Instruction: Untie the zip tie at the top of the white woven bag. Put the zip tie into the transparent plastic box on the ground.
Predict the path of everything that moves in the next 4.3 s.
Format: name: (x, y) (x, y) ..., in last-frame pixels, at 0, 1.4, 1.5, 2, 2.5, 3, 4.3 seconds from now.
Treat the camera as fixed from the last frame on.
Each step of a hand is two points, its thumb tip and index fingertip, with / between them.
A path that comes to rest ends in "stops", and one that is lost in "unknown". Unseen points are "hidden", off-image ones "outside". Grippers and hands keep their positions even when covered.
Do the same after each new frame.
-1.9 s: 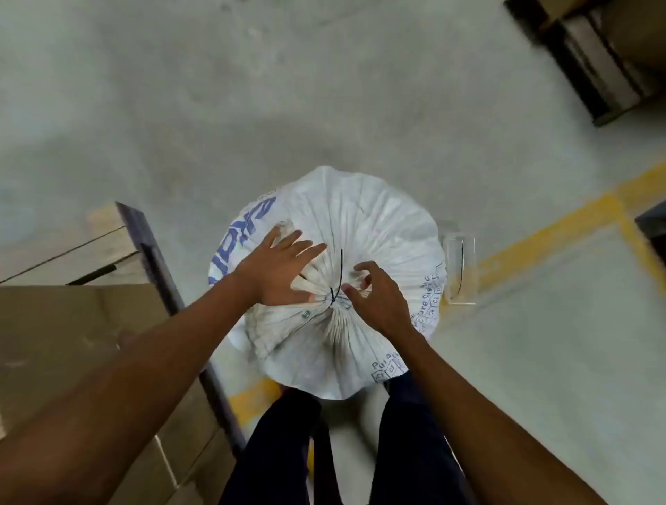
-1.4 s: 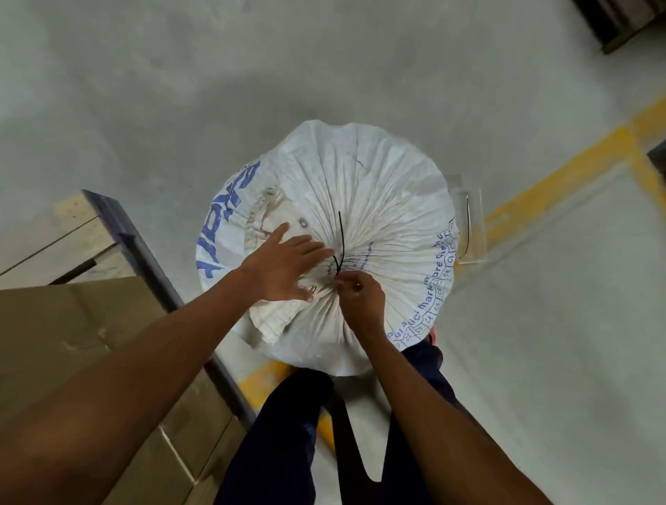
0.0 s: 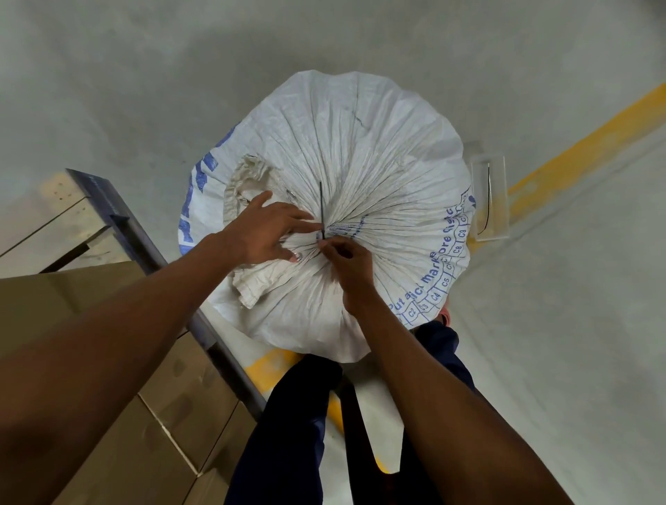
black zip tie: (323, 229) (329, 222) (328, 221) (327, 185) (368, 191) (548, 181) (489, 225)
left hand: (298, 257)/(320, 221) (329, 195)/(326, 189) (323, 181)/(319, 177) (293, 155)/(285, 157) (337, 160)/(327, 166) (524, 140)/(519, 141) (484, 205)/(479, 187)
right hand: (320, 248)/(321, 247) (352, 224)/(344, 227) (340, 213)/(335, 211) (340, 200)/(332, 189) (402, 152)/(396, 139) (585, 142)/(567, 130) (494, 218)/(496, 216)

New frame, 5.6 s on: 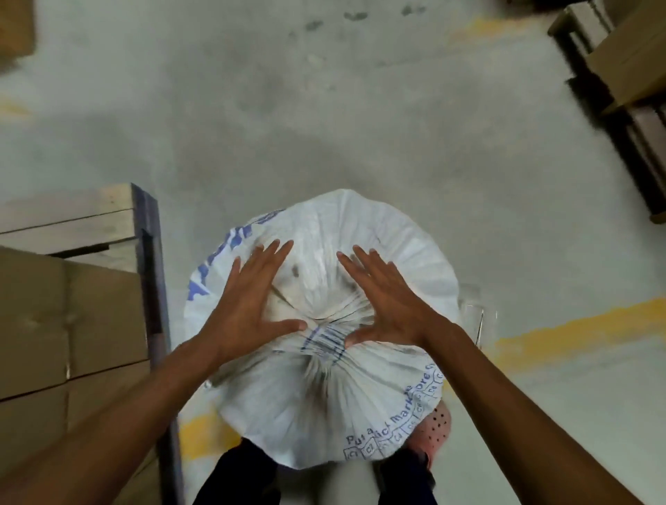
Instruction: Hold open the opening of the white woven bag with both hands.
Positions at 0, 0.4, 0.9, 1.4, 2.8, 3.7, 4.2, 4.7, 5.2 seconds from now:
white woven bag: (323, 325) (330, 329) (333, 330) (334, 325) (334, 324) (342, 325) (332, 326) (330, 322) (328, 315)
left hand: (311, 323)/(290, 243) (249, 349)/(214, 279) (234, 357)/(191, 278) (246, 352)/(211, 279) (262, 356)/(245, 285) (341, 386)/(323, 357) (348, 423)/(315, 391) (340, 444)/(302, 402) (336, 352)/(320, 303)
right hand: (339, 343)/(343, 253) (272, 353)/(253, 271) (253, 391)/(260, 337) (276, 416)/(270, 350) (343, 405)/(343, 335) (366, 394)/(373, 353) (395, 435)/(399, 391) (380, 462)/(375, 408) (364, 370)/(371, 318)

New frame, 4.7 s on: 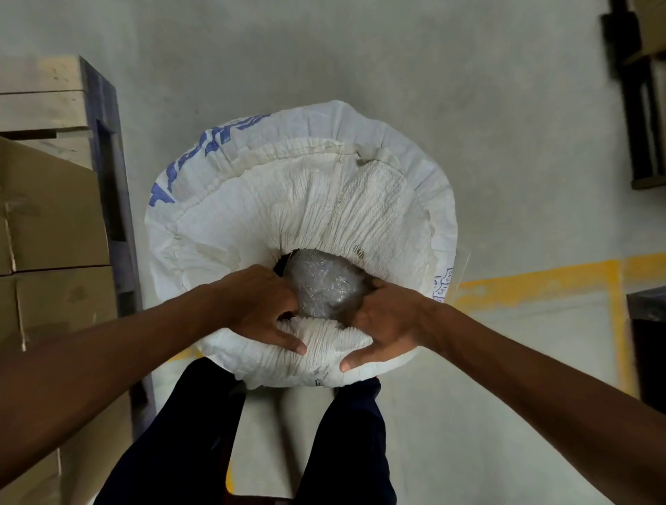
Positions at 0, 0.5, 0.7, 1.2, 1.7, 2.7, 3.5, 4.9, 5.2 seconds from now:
white woven bag: (305, 245) (305, 237) (305, 232) (301, 225) (300, 226) (300, 221) (303, 225) (307, 237) (307, 238)
left hand: (305, 350)/(269, 312) (309, 264)/(297, 214) (295, 225)/(280, 183) (286, 200)/(272, 176) (286, 160)/(260, 154) (278, 131)/(251, 130) (270, 197)/(227, 165) (269, 290)/(221, 271) (273, 301)/(219, 278)
right hand: (341, 367)/(342, 323) (336, 282)/(349, 235) (342, 251)/(351, 190) (343, 219)/(361, 162) (328, 178)/(366, 173) (340, 139)/(388, 130) (394, 170)/(386, 202) (425, 260)/(394, 278) (430, 272)/(406, 291)

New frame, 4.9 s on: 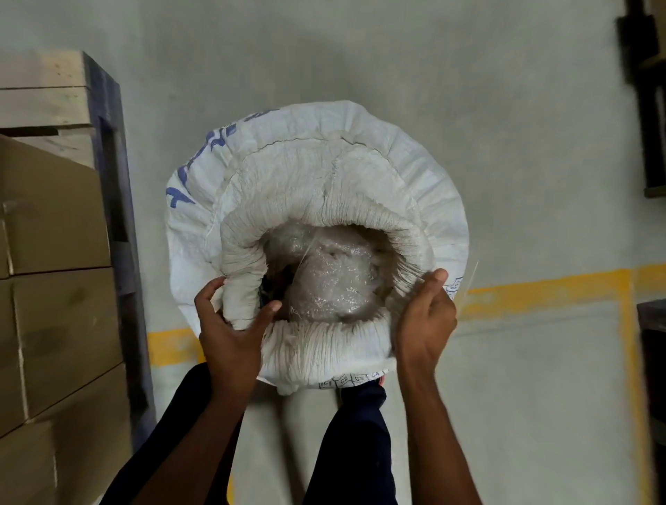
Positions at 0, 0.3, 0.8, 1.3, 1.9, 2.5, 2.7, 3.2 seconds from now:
white woven bag: (317, 246) (318, 247) (316, 249) (312, 237) (309, 232) (306, 244) (308, 255) (311, 255)
left hand: (277, 301)/(226, 280) (281, 313)/(224, 288) (307, 246)/(298, 247) (275, 151)/(264, 114) (275, 148)/(273, 103) (272, 352)/(278, 338) (269, 366)/(266, 352) (259, 369)/(283, 341)
right hand: (443, 273)/(409, 291) (449, 286)/(420, 304) (396, 248)/(372, 234) (379, 140)/(371, 108) (384, 103)/(373, 66) (338, 336)/(346, 335) (359, 356)/(354, 333) (380, 374)/(358, 347)

